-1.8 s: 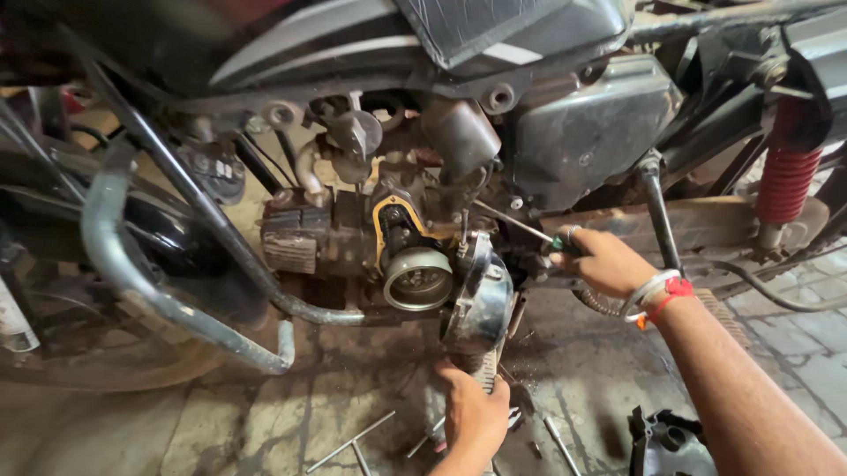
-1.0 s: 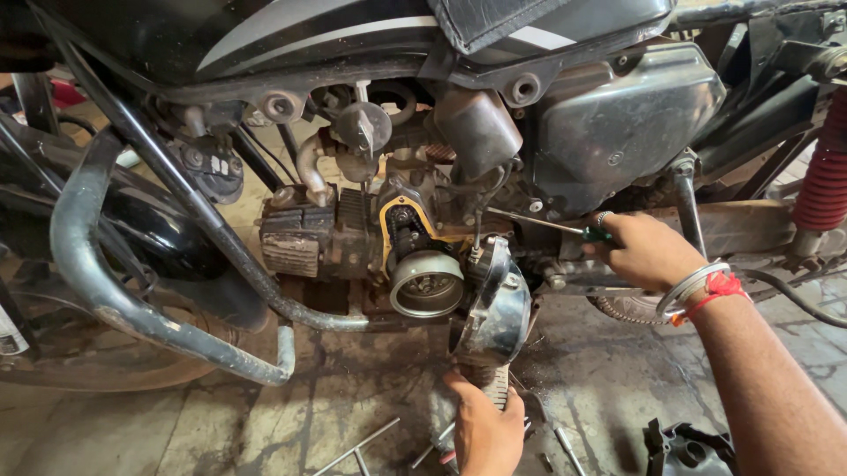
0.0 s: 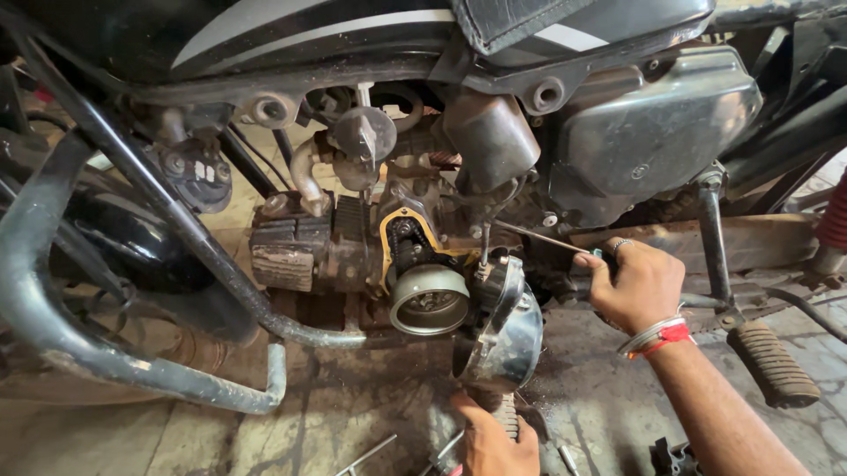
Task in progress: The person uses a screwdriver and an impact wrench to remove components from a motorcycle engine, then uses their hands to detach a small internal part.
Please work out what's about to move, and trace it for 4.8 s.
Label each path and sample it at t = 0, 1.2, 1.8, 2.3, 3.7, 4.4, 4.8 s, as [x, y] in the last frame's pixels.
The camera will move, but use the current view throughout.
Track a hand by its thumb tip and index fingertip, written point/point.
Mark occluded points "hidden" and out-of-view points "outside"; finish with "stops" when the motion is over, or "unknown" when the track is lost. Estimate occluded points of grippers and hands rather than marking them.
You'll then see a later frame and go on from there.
right hand: [578, 254]/[603, 262] [588, 243]/[613, 254] [594, 241]/[613, 245] [592, 253]/[615, 258] [585, 242]/[611, 251] [577, 252]/[604, 270] [579, 236]/[605, 248]

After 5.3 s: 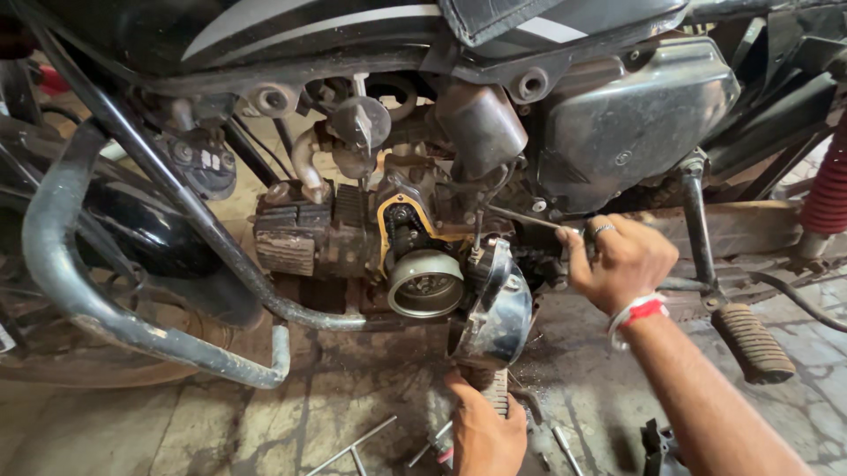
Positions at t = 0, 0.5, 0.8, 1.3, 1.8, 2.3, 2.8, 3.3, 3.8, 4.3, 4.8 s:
green-handled screwdriver: [556, 226] [556, 225] [556, 233] [557, 222] [557, 234] [551, 222] [552, 219] [552, 226] [558, 261] [496, 213] [501, 213]
metal stator cover with copper coils: [494, 305] [494, 305] [494, 305] [494, 305] [494, 305] [494, 305] [494, 305] [494, 305] [494, 305] [493, 310] [460, 299]
right hand: [564, 227]/[596, 249] [565, 228]/[593, 244] [562, 233]/[593, 257] [564, 222]/[594, 236] [558, 232]/[597, 258] [556, 221]/[586, 235] [562, 217]/[593, 235] [556, 219]/[587, 243] [540, 260]/[589, 277] [475, 226]/[505, 240] [482, 216]/[512, 232]

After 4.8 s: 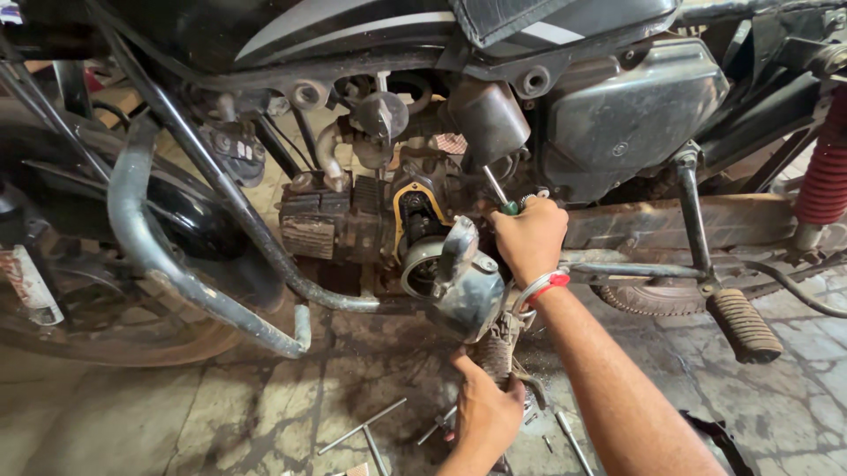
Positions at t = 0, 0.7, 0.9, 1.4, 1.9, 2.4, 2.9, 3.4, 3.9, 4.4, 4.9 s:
green-handled screwdriver: [504, 200] [539, 193] [545, 205] [570, 189] [701, 234] [561, 417] outside outside outside stops
metal stator cover with copper coils: [466, 283] [469, 297] [474, 296] [524, 291] [533, 288] [538, 289] [538, 289] [538, 289] [531, 290] [571, 311] [568, 303]
left hand: [517, 378]/[461, 352] [493, 336]/[425, 320] [492, 338]/[426, 316] [547, 355]/[493, 346] [583, 415]/[534, 350] [513, 343]/[501, 305] [469, 272]/[499, 234] [464, 270]/[494, 235] [459, 266]/[487, 241] [461, 280]/[484, 248] [461, 277]/[476, 255]
right hand: [487, 206]/[515, 222] [518, 214]/[527, 226] [522, 222]/[531, 230] [548, 217]/[548, 212] [629, 249]/[625, 236] outside/[542, 475] outside [505, 432]/[512, 439] [555, 272]/[569, 229] [622, 276]/[615, 267] [628, 277]/[616, 258]

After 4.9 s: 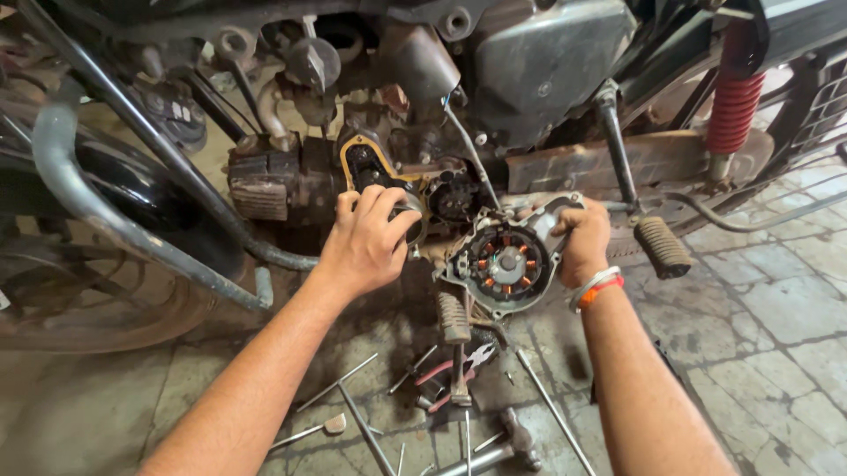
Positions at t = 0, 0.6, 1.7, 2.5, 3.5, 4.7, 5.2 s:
metal stator cover with copper coils: [511, 258] [497, 245] [483, 261] stops
small metal bolt: hidden [399, 458] [399, 458] [399, 458] [403, 441] [399, 394] [374, 320]
left hand: [402, 238]/[414, 214] [404, 363]/[413, 353] outside [374, 440]/[363, 441] [371, 440]/[373, 439] [405, 390]/[411, 394] [379, 327]/[370, 326]
right hand: [558, 225]/[547, 208] [552, 215]/[541, 210] [428, 453]/[429, 442] [440, 425]/[442, 419] [403, 450]/[419, 452] [477, 279]/[459, 263] [431, 310]/[426, 301]

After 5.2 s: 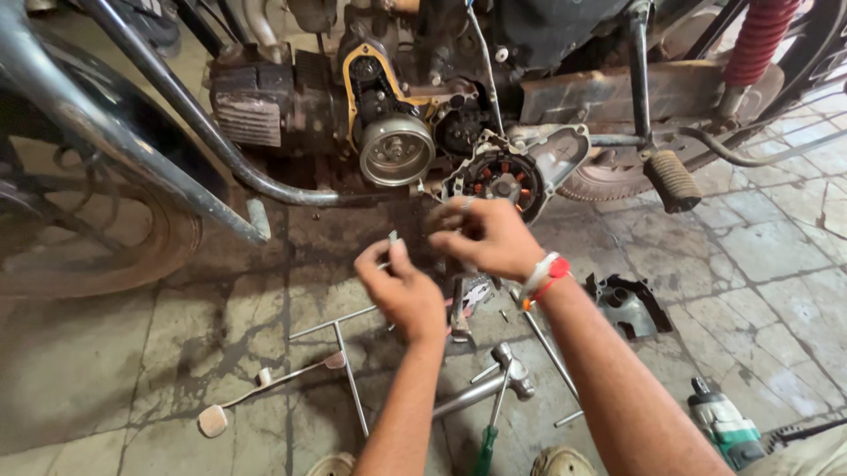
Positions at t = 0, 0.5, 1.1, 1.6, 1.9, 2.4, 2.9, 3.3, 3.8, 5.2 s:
green cordless impact wrench: [723, 430] [723, 430] [723, 430] [723, 430] [723, 430] [723, 430] [723, 430] [723, 430] [723, 430] outside
small metal bolt: [393, 242] [425, 252] [439, 259] [463, 243] [500, 201] hidden hidden hidden hidden hidden
left hand: [392, 253]/[383, 252] [445, 243]/[431, 231] [446, 241]/[438, 230] [453, 236]/[453, 220] [440, 230]/[442, 224] [438, 238]/[444, 232] [430, 241]/[437, 241] [428, 239]/[436, 240] [421, 350]/[416, 360] [417, 334]/[400, 314]
right hand: [449, 235]/[444, 226] [469, 214]/[472, 211] [465, 266]/[463, 250] [472, 248]/[471, 232] [508, 209]/[518, 203] [488, 219]/[508, 214] [503, 232]/[503, 223] [488, 194]/[499, 192] [570, 336]/[564, 356] [662, 419]/[673, 411]

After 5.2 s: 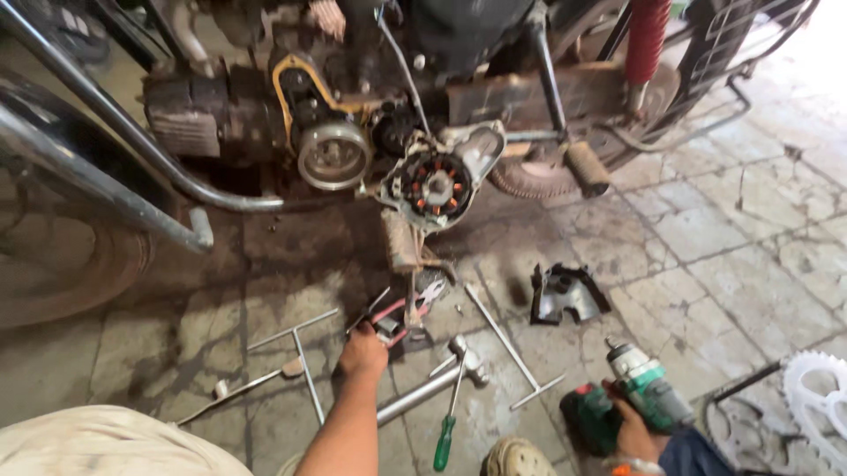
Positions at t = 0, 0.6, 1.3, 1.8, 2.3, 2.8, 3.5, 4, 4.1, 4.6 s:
green cordless impact wrench: [633, 401] outside [372, 378] [335, 341] [346, 347] [340, 344] [329, 368] [303, 292] [300, 258] [332, 270]
small steel socket: hidden [369, 348] [340, 224] [274, 235] [265, 227] [279, 208] [272, 228] hidden hidden hidden
left hand: [383, 339]/[365, 322] [379, 345]/[356, 353] [315, 225]/[336, 221] [248, 199]/[305, 208] [251, 210]/[296, 230] [272, 220]/[321, 232] [254, 220]/[303, 243] [240, 135]/[285, 175] [240, 104]/[292, 145] [321, 165]/[345, 198]
right hand: [610, 395]/[620, 386] [581, 376]/[589, 359] [367, 331]/[383, 292] [315, 326]/[326, 296] [314, 332]/[320, 304] [318, 344]/[301, 322] [317, 358]/[309, 329] [269, 295]/[282, 267] [273, 261]/[311, 226] [300, 289]/[327, 266]

